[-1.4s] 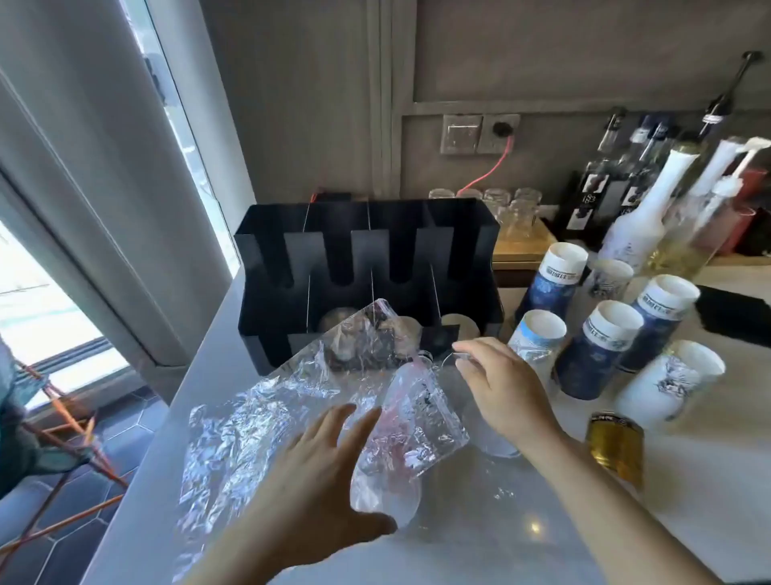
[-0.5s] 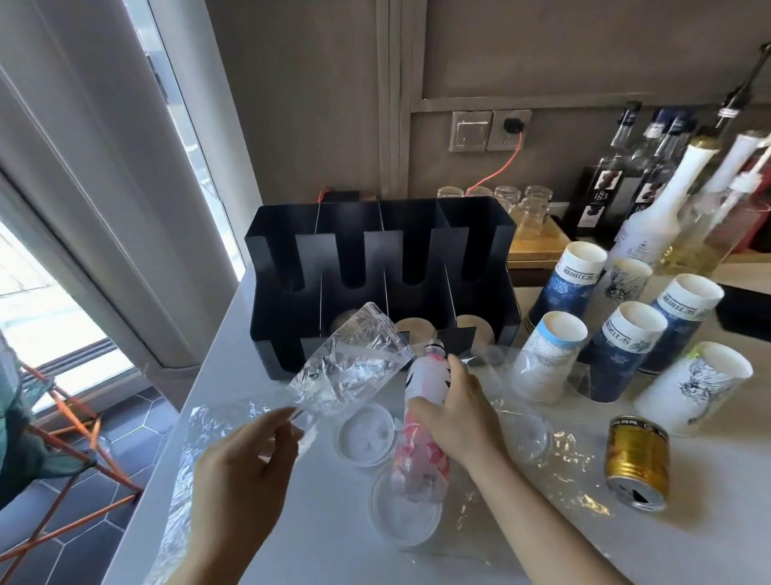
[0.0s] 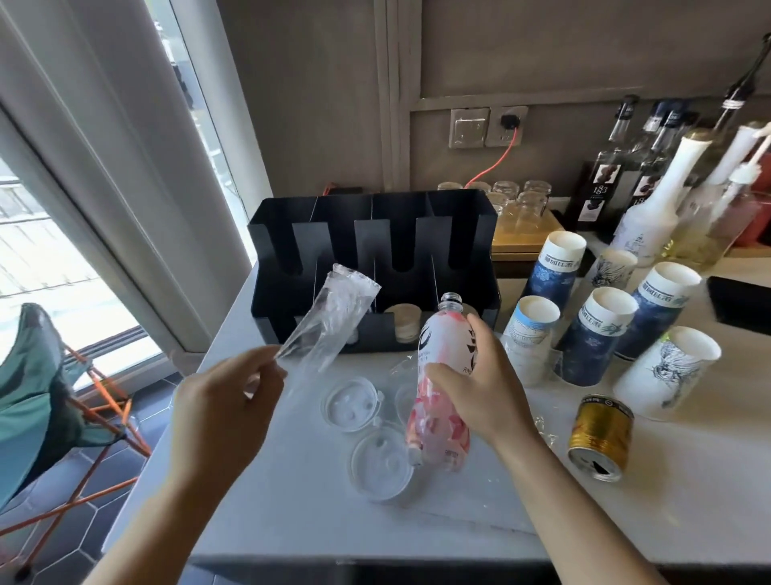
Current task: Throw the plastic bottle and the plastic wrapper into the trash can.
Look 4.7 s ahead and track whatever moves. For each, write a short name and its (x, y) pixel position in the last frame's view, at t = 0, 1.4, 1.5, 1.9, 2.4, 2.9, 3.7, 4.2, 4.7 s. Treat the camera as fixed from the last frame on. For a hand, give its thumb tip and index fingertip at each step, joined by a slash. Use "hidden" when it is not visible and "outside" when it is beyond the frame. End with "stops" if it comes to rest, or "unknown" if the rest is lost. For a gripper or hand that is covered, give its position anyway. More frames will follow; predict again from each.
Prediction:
pink and white plastic bottle: (442, 386) outside outside outside outside outside outside outside outside
long clear plastic wrapper: (307, 344) hidden hidden outside outside outside outside stops
left hand: (273, 361)/(280, 353) outside outside outside outside outside outside outside outside
right hand: (430, 363)/(463, 309) outside outside outside outside outside outside outside outside

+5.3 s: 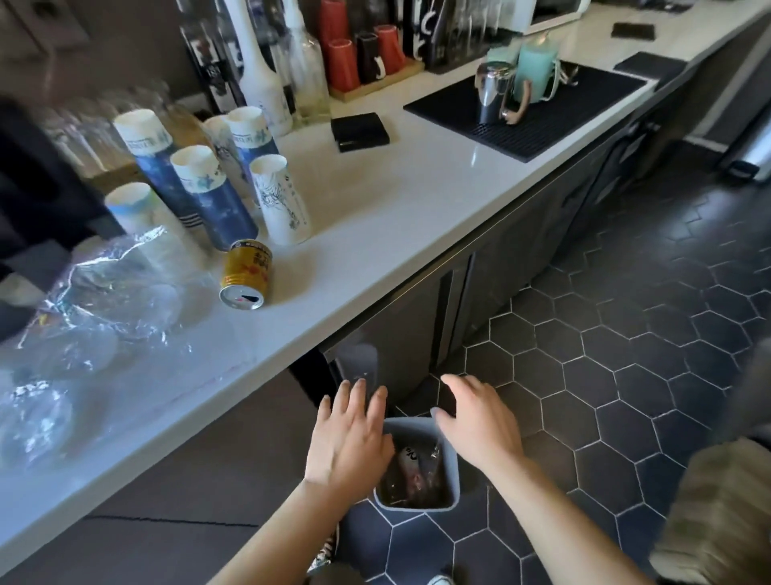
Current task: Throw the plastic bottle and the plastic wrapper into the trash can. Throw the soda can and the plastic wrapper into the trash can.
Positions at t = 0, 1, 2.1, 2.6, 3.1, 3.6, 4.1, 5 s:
wide clear plastic wrapper: (108, 308) (108, 308) (74, 287) (261, 318) (464, 372) (443, 371) (446, 354) (411, 452)
gold soda can: (246, 274) (246, 275) (287, 267) (418, 268) (503, 286) (496, 307) (502, 384) (437, 468)
left hand: (387, 431)/(379, 385) (66, 325)/(28, 297) outside/(3, 265) (186, 243)/(199, 245) (438, 279)/(445, 285) (456, 270)/(462, 275) (425, 325)/(429, 314) (408, 442)/(412, 430)
right hand: (434, 406)/(443, 373) (213, 269)/(250, 243) (240, 270)/(282, 232) (385, 269)/(435, 224) (494, 293)/(515, 253) (479, 309)/(506, 263) (483, 386)/(524, 350) (427, 462)/(439, 451)

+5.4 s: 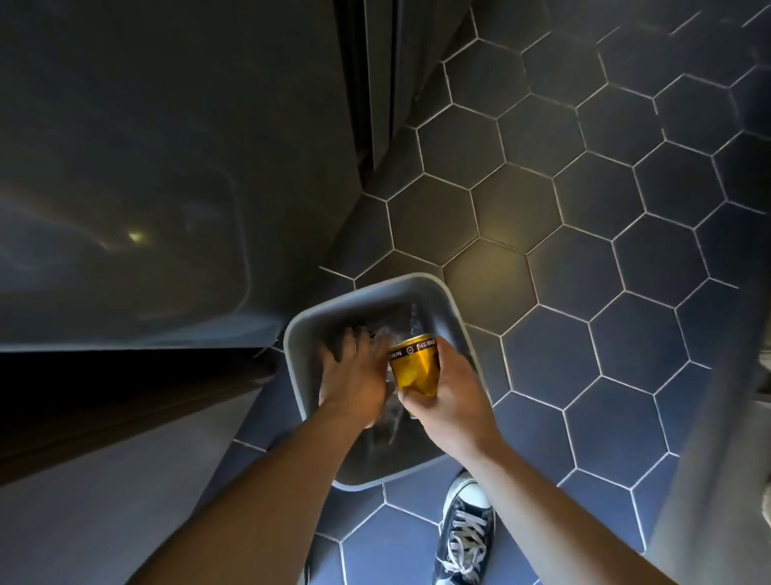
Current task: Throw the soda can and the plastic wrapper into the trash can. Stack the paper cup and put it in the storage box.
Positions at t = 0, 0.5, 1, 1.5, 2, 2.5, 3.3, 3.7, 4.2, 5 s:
gold soda can: (416, 368) (399, 363) (408, 331) (408, 331) (408, 331) (408, 331) hidden hidden hidden hidden
left hand: (386, 387)/(382, 331) (351, 387)/(347, 354) (372, 407)/(346, 344) (401, 418)/(361, 320) unknown
right hand: (395, 388)/(417, 348) (384, 384)/(410, 342) (399, 395)/(417, 342) (438, 407)/(450, 316) unknown

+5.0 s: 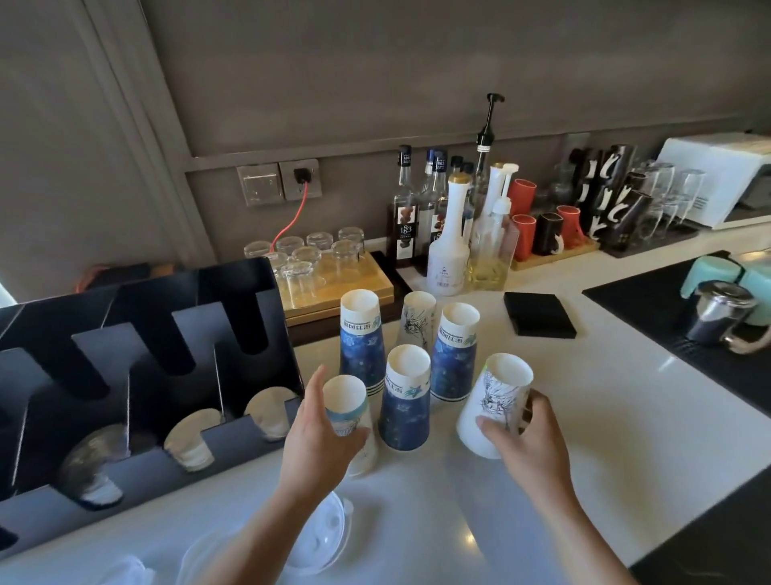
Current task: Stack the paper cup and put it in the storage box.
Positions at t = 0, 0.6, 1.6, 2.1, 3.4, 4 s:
white paper cups with light blue band: (348, 422) (347, 422) (347, 420) (346, 421) (325, 420) (294, 406)
white paper cup with dark drawing: (495, 405) (491, 246) (419, 319) (437, 316) (521, 348) (449, 333)
white paper cup with dark drawing: (417, 321) (417, 321) (417, 321) (426, 329) (514, 311) (469, 278)
left hand: (367, 431)/(322, 364) (368, 433)/(340, 391) (369, 434)/(341, 383) (369, 437)/(342, 384) (362, 455)/(336, 407) (314, 414)/(321, 384)
right hand: (479, 422)/(510, 397) (473, 260)/(505, 232) (414, 311)/(403, 292) (448, 317)/(438, 300) (508, 365)/(534, 288) (439, 379)/(505, 277)

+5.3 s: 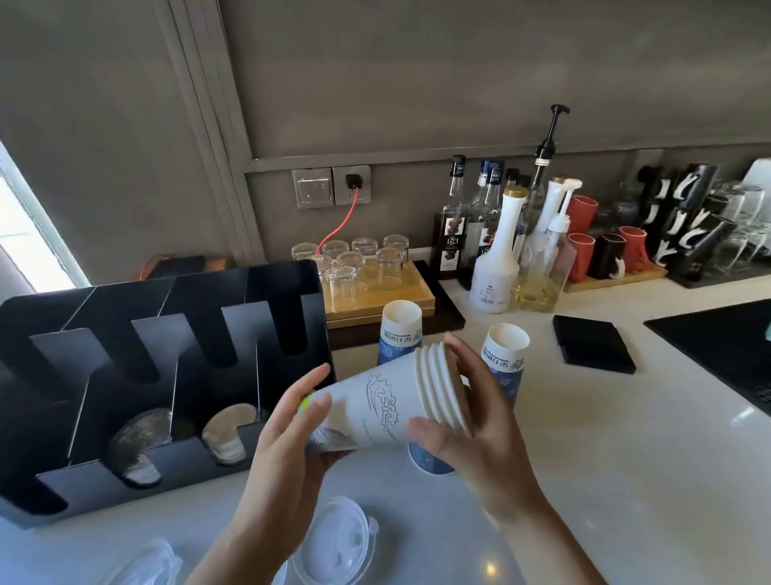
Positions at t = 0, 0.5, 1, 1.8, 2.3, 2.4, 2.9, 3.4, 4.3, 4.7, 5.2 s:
white paper cups with light blue band: (373, 408) (361, 399) (239, 364) (214, 268) (201, 231) (190, 241) (200, 255) (201, 270) (219, 338) stops
white paper cup with dark drawing: (440, 391) (425, 381) hidden hidden hidden hidden hidden hidden hidden hidden hidden
white paper cup with dark drawing: (454, 387) (438, 377) hidden hidden hidden hidden hidden hidden hidden hidden hidden
stack of blue paper cups: (400, 335) (400, 335) (400, 335) (400, 335) (400, 335) (400, 335) (400, 335) (400, 335) (400, 335) (400, 335) (401, 353)
stack of blue paper cups: (429, 458) (429, 458) (429, 458) (429, 458) (429, 458) (429, 458) (429, 458) (429, 458) (429, 458) (429, 458) (441, 418)
left hand: (322, 399)/(331, 369) (337, 426)/(324, 376) (253, 374)/(260, 350) (118, 337)/(113, 298) (64, 414)/(55, 401) (67, 413)/(63, 405) (68, 414)/(64, 403) (68, 414)/(64, 399) (60, 412)/(57, 398) (244, 425)/(257, 390) (420, 353)/(367, 295)
right hand: (410, 432)/(441, 338) (405, 388)/(418, 332) (289, 355)/(270, 348) (173, 321)/(210, 258) (177, 278)/(208, 231) (170, 285)/(195, 237) (183, 297)/(213, 250) (188, 311)/(214, 272) (222, 306)/(221, 280) (347, 377)/(351, 350) (434, 455)/(468, 401)

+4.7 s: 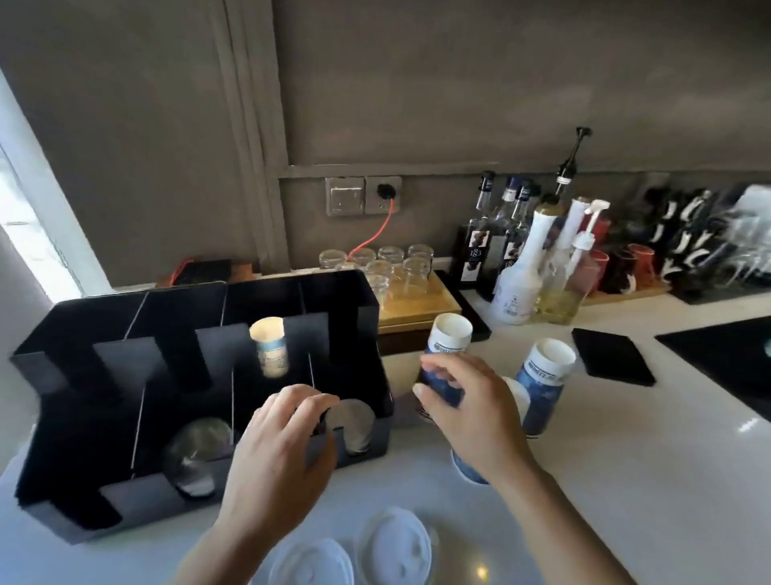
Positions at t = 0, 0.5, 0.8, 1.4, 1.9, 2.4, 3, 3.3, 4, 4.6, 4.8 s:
stack of blue paper cups: (445, 356) (449, 365) (440, 364) (435, 370) (435, 370) (436, 370) (448, 352) (462, 356) (492, 374) (473, 363) (517, 392)
stack of blue paper cups: (492, 432) (496, 429) (494, 429) (607, 299) (544, 381) (544, 377) (601, 407) (599, 419) (597, 415) (644, 391) (635, 351)
stack of blue paper cups: (540, 386) (540, 386) (540, 386) (540, 386) (538, 422) (545, 429) (648, 449) (653, 456) (622, 427) (691, 442) (640, 411)
left hand: (324, 438)/(333, 403) (470, 365)/(414, 306) (472, 389)/(433, 354) (460, 395)/(429, 362) (461, 397)/(428, 361) (465, 402)/(435, 369) (483, 357)/(470, 362) (503, 360)/(493, 370) (540, 383)/(531, 389) (521, 385)/(486, 370) (553, 430)/(513, 395)
right hand: (419, 391)/(422, 364) (492, 466)/(516, 413) (482, 467)/(491, 424) (572, 338)/(594, 309) (526, 405)/(554, 355) (537, 423)/(552, 397) (631, 432)/(637, 408) (623, 441)/(632, 406) (581, 417)/(595, 374) (654, 417)/(678, 408) (655, 379)/(631, 378)

